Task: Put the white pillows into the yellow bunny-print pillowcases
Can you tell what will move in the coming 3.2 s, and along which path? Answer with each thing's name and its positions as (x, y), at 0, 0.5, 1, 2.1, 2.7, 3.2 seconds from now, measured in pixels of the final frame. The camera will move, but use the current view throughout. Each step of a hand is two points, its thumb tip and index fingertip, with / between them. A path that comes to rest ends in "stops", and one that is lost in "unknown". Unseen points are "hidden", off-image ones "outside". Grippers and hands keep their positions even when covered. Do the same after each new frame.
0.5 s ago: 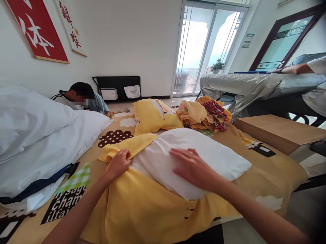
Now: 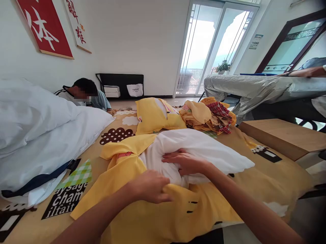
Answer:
white pillow: (191, 157) (194, 155) (189, 162) (187, 161) (185, 156) (185, 162)
yellow bunny-print pillowcase: (148, 200) (141, 188) (139, 196) (141, 188) (144, 191) (141, 202)
left hand: (174, 200)/(165, 193) (178, 163)/(179, 163) (108, 184)/(109, 184) (112, 158)/(109, 158) (105, 174)/(101, 179) (168, 196)/(160, 186)
right hand: (180, 172)/(161, 163) (166, 168)/(165, 169) (183, 209)/(179, 198) (192, 199)/(193, 194) (197, 180)/(195, 182) (187, 197)/(195, 206)

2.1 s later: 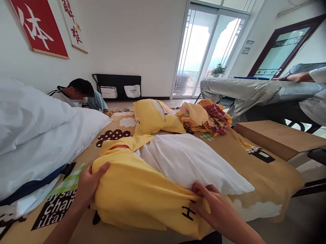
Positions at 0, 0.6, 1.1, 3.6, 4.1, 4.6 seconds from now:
white pillow: (186, 164) (184, 159) (185, 165) (152, 182) (150, 188) (154, 187)
yellow bunny-print pillowcase: (140, 193) (143, 196) (140, 207) hidden (134, 145) (134, 143)
left hand: (110, 162)/(106, 161) (102, 179)/(97, 184) (168, 200)/(159, 190) unknown
right hand: (192, 203)/(192, 197) (197, 183)/(194, 185) (187, 201)/(195, 210) (158, 196)/(148, 181) (157, 218)/(146, 211) (181, 188)/(174, 191)

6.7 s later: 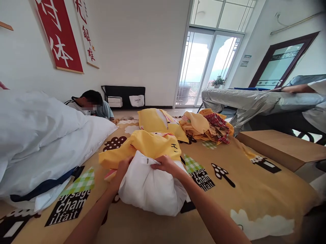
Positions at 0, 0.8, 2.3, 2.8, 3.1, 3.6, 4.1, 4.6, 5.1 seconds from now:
white pillow: (152, 184) (155, 192) (160, 192) (164, 190) (161, 181) (115, 182) (126, 178) (103, 179) (103, 172)
yellow bunny-print pillowcase: (143, 148) (140, 152) (145, 155) (144, 155) (138, 145) (130, 132) (103, 154) (124, 154) (123, 159)
left hand: (136, 161)/(136, 165) (140, 173)/(137, 172) (157, 174)/(155, 180) (160, 176)/(162, 183) unknown
right hand: (151, 166)/(157, 170) (161, 183)/(154, 168) (167, 167)/(162, 167) (182, 183)/(179, 181) (186, 167)/(191, 161) (127, 167)/(117, 161) (104, 175)/(101, 174) (140, 145)/(140, 145) (142, 134)/(142, 135)

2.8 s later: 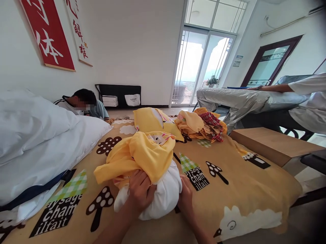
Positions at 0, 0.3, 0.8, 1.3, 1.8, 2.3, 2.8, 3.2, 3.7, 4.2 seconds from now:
white pillow: (159, 191) (153, 185) (107, 186) (119, 180) (96, 183) (95, 175) (133, 167) (131, 164) (134, 165) (131, 156)
yellow bunny-print pillowcase: (138, 156) (131, 145) (123, 132) (92, 158) (118, 156) (117, 161) (161, 187) (163, 188) (159, 192) (146, 197)
right hand: (177, 183)/(174, 181) (179, 169)/(183, 163) (119, 169)/(109, 164) (94, 179)/(91, 179) (135, 146)/(134, 145) (137, 134)/(137, 135) (192, 153)/(191, 158) (176, 164)/(171, 162) (174, 156)/(184, 160) (171, 157)/(183, 157)

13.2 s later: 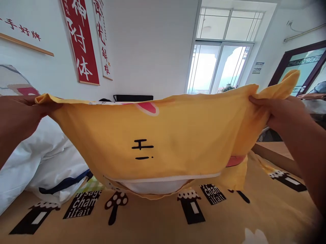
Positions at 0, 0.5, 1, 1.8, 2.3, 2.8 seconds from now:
white pillow: hidden (154, 188) (153, 192) (150, 166) (145, 166) (141, 173)
yellow bunny-print pillowcase: hidden (161, 149) (153, 160) (153, 191) (143, 209) (148, 207)

